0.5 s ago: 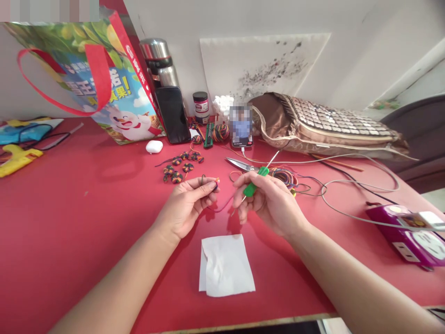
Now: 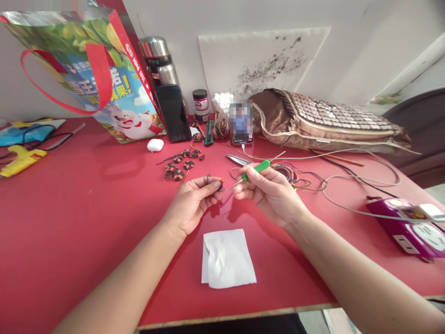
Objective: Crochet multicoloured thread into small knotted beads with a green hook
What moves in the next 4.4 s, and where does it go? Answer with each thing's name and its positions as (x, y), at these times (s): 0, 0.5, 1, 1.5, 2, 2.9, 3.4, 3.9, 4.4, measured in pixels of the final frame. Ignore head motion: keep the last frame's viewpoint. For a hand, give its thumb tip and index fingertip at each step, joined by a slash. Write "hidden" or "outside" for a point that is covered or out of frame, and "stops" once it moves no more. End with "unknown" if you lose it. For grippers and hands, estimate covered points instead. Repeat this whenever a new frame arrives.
green crochet hook: (255, 171) (249, 181) (243, 203) (258, 184) (260, 183) (266, 191) (271, 192) (276, 193) (275, 192)
multicoloured crocheted thread piece: (220, 186) (220, 187) (220, 188) (222, 187) (217, 183) (225, 192) (224, 195) (230, 196) (231, 200)
left hand: (226, 183)/(220, 182) (226, 185)/(220, 184) (225, 186)/(220, 185) (227, 186)/(221, 184) (217, 182)/(216, 179) (232, 190)/(227, 188) (239, 198)/(236, 174) (231, 188)/(236, 174) (236, 197)/(237, 176)
right hand: (247, 171)/(242, 174) (246, 187)/(240, 181) (232, 186)/(224, 198) (243, 175)/(248, 177) (249, 174)/(239, 175) (239, 189)/(244, 183) (248, 180)/(245, 192) (250, 177)/(246, 193) (250, 177)/(247, 193)

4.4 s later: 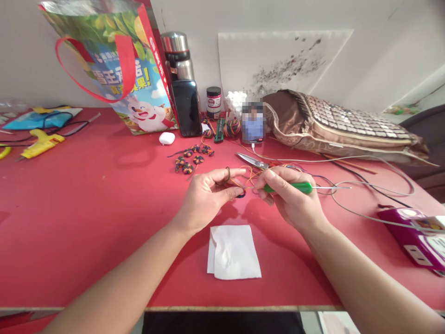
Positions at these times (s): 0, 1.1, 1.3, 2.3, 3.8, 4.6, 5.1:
green crochet hook: (288, 187) (280, 194) (273, 196) (276, 197) (281, 197) (275, 200) (277, 201)
left hand: (247, 190)/(248, 171) (249, 187)/(246, 165) (253, 186)/(246, 164) (225, 160)/(226, 150) (233, 164)/(244, 158) (240, 165)/(235, 178) (241, 172)/(223, 202)
right hand: (264, 171)/(257, 188) (250, 185)/(246, 180) (243, 190)/(239, 181) (249, 185)/(241, 184) stops

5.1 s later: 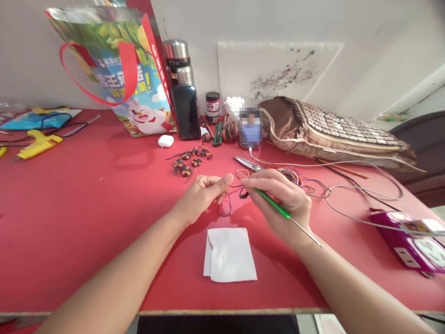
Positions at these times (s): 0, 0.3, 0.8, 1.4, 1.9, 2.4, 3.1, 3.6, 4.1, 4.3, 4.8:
green crochet hook: (273, 203) (282, 205) (290, 201) (278, 215) (270, 209) (268, 208) (270, 201) (269, 203) (270, 202) (271, 202) (282, 195)
multicoloured crocheted thread piece: (243, 194) (248, 193) (256, 189) (245, 198) (241, 196) (240, 195) (242, 189) (240, 189) (241, 192) (241, 192) (245, 193)
left hand: (238, 175)/(220, 204) (246, 199)/(237, 211) (246, 195)/(211, 224) (207, 153)/(219, 161) (221, 157)/(223, 160) (246, 177)/(244, 180) (248, 182)/(243, 190) (244, 182)/(241, 181) (248, 187)/(242, 185) (247, 186)/(242, 176) (249, 187)/(244, 168)
right hand: (249, 187)/(239, 187) (254, 187)/(244, 185) (262, 183)/(254, 180) (253, 194)/(240, 193) (250, 193)/(233, 192) (249, 191)/(234, 189) (248, 186)/(240, 182) (248, 187)/(238, 183) (248, 188)/(239, 184) (247, 188)/(239, 184) (255, 182)/(247, 176)

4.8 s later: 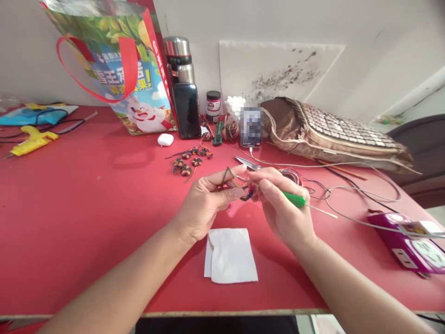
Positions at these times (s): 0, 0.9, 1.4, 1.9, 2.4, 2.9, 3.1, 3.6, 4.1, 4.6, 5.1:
green crochet hook: (285, 197) (292, 194) (295, 200) (275, 217) (284, 207) (290, 205) (288, 209) (278, 220) (289, 189) (283, 190) (281, 204)
multicoloured crocheted thread piece: (248, 194) (244, 199) (240, 192) (240, 192) (235, 187) (238, 188) (239, 189) (238, 189) (243, 194) stops
left hand: (253, 188)/(246, 169) (255, 192)/(244, 197) (249, 186)/(237, 189) (251, 182)/(245, 175) (239, 180)/(238, 188) (244, 180)/(235, 191) (247, 180)/(234, 189) (242, 182)/(244, 165) (245, 189)/(241, 198) (251, 190)/(251, 179) (251, 189)/(247, 169)
right hand: (258, 182)/(250, 177) (267, 193)/(264, 200) (259, 190)/(254, 196) (251, 199)/(237, 192) (252, 191)/(247, 200) (255, 191)/(252, 199) (252, 195)/(246, 199) (251, 196)/(242, 197) (271, 166)/(262, 192) (267, 171)/(257, 191) (248, 191)/(238, 187)

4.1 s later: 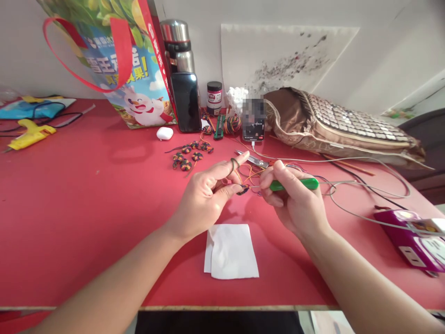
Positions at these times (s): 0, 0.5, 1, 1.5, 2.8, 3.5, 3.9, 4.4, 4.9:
green crochet hook: (293, 185) (287, 185) (284, 200) (279, 204) (285, 206) (291, 197) (288, 199) (273, 201) (267, 211)
left hand: (246, 184)/(241, 193) (252, 185)/(252, 174) (252, 184)/(248, 163) (251, 183)/(247, 167) (256, 183)/(246, 164) (254, 178)/(245, 153) (254, 181)/(241, 150) (249, 178)/(229, 143) (251, 179)/(234, 147)
right hand: (274, 160)/(264, 187) (270, 165)/(259, 186) (249, 186)/(239, 181) (249, 187)/(236, 184) (252, 189)/(246, 190) (256, 185)/(259, 182) (252, 192)/(253, 188) (248, 192)/(237, 185) (248, 197)/(233, 186)

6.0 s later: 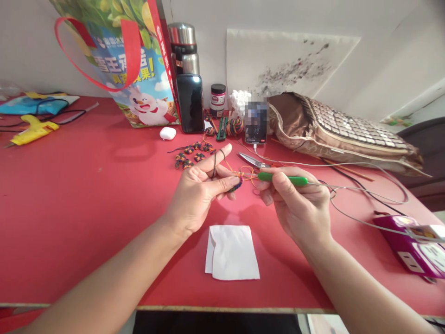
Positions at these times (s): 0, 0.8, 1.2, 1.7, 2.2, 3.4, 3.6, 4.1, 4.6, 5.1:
green crochet hook: (283, 179) (301, 178) (287, 184) (286, 182) (293, 182) (273, 193) (274, 193) (281, 188) (278, 204) (268, 210)
multicoloured crocheted thread piece: (236, 185) (243, 207) (247, 219) (246, 196) (244, 192) (237, 181) stops
left hand: (251, 177)/(242, 157) (257, 205)/(257, 193) (261, 216)/(273, 183) (259, 192)/(260, 170) (251, 186)/(256, 171) (244, 178)/(237, 160) (239, 175)/(233, 159) (239, 174)/(233, 158) (240, 178)/(237, 163) (236, 176)/(238, 159)
right hand: (273, 173)/(266, 175) (294, 168)/(285, 182) (282, 174)/(277, 191) (275, 178)/(275, 180) (278, 176)/(280, 182) (257, 191)/(248, 181) (261, 189)/(249, 178) (267, 181)/(258, 180) (257, 195)/(242, 184) (253, 198)/(238, 185)

